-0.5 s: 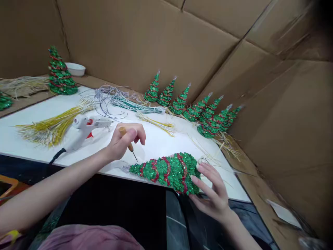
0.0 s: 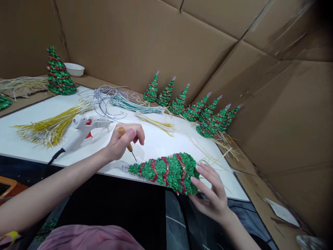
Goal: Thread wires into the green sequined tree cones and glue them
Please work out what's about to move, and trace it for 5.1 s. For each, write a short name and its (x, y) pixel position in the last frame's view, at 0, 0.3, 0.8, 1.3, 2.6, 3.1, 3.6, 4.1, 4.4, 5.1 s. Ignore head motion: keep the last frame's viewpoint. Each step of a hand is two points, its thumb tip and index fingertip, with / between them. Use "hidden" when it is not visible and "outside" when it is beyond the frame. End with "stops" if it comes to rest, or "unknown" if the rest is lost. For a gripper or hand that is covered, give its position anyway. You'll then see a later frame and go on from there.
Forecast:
green sequined tree cone: (169, 172) (169, 172) (166, 166) (164, 155) (162, 145) stops
wooden-handled awl: (129, 145) (129, 145) (129, 145) (128, 138) hidden hidden (138, 162) (142, 161) (142, 158) (147, 160)
yellow wire with LED tip: hidden hidden hidden hidden hidden hidden hidden (215, 150) (219, 140) (182, 115)
right hand: (192, 185)/(194, 181) (192, 185)/(192, 181) (188, 181)/(191, 168) (179, 174)/(182, 146) (182, 147)/(176, 131) (218, 135)/(212, 133) (202, 149)/(203, 151) (210, 144)/(212, 146) (218, 136)/(220, 139) (189, 111)/(184, 119)

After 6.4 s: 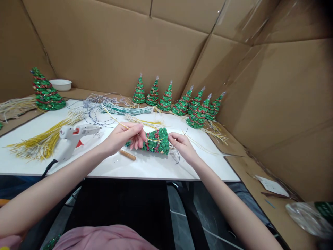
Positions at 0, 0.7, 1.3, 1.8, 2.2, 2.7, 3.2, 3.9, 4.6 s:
yellow wire with LED tip: (138, 134) (138, 136) (138, 135) (132, 131) (139, 137) (130, 173) (137, 176) (137, 177) (133, 176)
left hand: (146, 126)/(145, 141) (148, 129)/(145, 144) (149, 130)/(148, 144) (152, 132)/(151, 142) (157, 141)/(156, 142) (155, 139)/(153, 142) (156, 141)/(152, 144) (156, 140)/(151, 144) (152, 141)/(152, 142)
right hand: (167, 136)/(168, 143) (171, 134)/(169, 135) (158, 143)/(158, 141) (160, 140)/(164, 133) (165, 142)/(166, 136) (163, 143)/(163, 141) (158, 146)/(162, 142) stops

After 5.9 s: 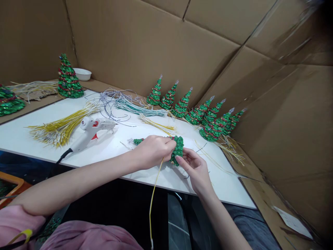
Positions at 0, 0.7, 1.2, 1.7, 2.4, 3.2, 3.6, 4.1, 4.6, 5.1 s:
yellow wire with LED tip: (154, 189) (161, 189) (164, 188) (145, 180) (150, 183) (151, 186) (148, 182) (149, 183) (146, 180) (146, 178)

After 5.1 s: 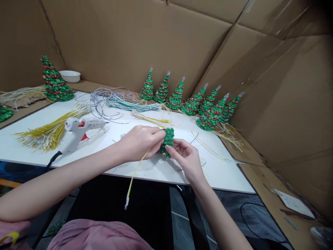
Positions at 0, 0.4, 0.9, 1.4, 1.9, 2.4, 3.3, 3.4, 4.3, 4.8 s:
yellow wire with LED tip: (135, 173) (141, 172) (145, 168) (145, 168) (145, 165) (138, 168) (145, 157) (147, 156) (149, 143) (150, 137)
left hand: (161, 140)/(157, 144) (160, 140)/(159, 145) (159, 141)/(158, 147) (160, 139)/(159, 145) (161, 140)/(160, 144) (162, 139)/(159, 144) (160, 140)/(166, 141) (162, 140)/(168, 140) (164, 139)/(167, 140) (162, 137)/(162, 138)

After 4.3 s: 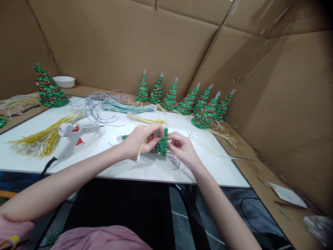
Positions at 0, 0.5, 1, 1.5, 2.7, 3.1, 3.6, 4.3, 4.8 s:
yellow wire with LED tip: (144, 144) (144, 138) (145, 142) (170, 145) (174, 153) (175, 154) (175, 155) (176, 155) (177, 158)
left hand: (158, 140)/(161, 140) (155, 138)/(156, 139) (163, 154)/(167, 134) (162, 156)/(170, 137) (154, 141)/(157, 142) (154, 140)/(154, 143) (157, 141)/(154, 145) (154, 141)/(155, 141) (153, 141)/(151, 142)
right hand: (164, 143)/(164, 144) (162, 144)/(162, 146) (165, 145)/(166, 148) (174, 145)/(173, 149) (165, 145)/(167, 151) (164, 145)/(167, 149) (163, 145)/(168, 148) (162, 145)/(166, 149) (161, 146)/(165, 149)

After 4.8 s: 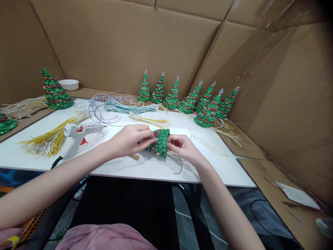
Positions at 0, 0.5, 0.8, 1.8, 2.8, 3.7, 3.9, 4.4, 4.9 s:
green sequined tree cone: (157, 143) (157, 143) (157, 145) (158, 145) (151, 142) (149, 140) stops
yellow wire with LED tip: (178, 157) (181, 160) (183, 160) (183, 161) (184, 168) (169, 172) stops
white hot glue gun: (75, 136) (75, 136) (75, 136) (75, 136) (74, 136) (113, 164) (120, 164) (121, 160) (121, 161)
left hand: (153, 139)/(152, 141) (151, 141)/(150, 144) (157, 140)/(150, 141) (156, 139)/(148, 142) (77, 145)/(68, 143) (104, 165)/(114, 158) (109, 164)/(118, 161) (109, 161)/(118, 161) (110, 161)/(114, 163)
right hand: (163, 145)/(167, 148) (162, 147)/(166, 149) (162, 147)/(168, 150) (163, 147)/(167, 150) (161, 148)/(165, 152) (149, 147)/(153, 150) stops

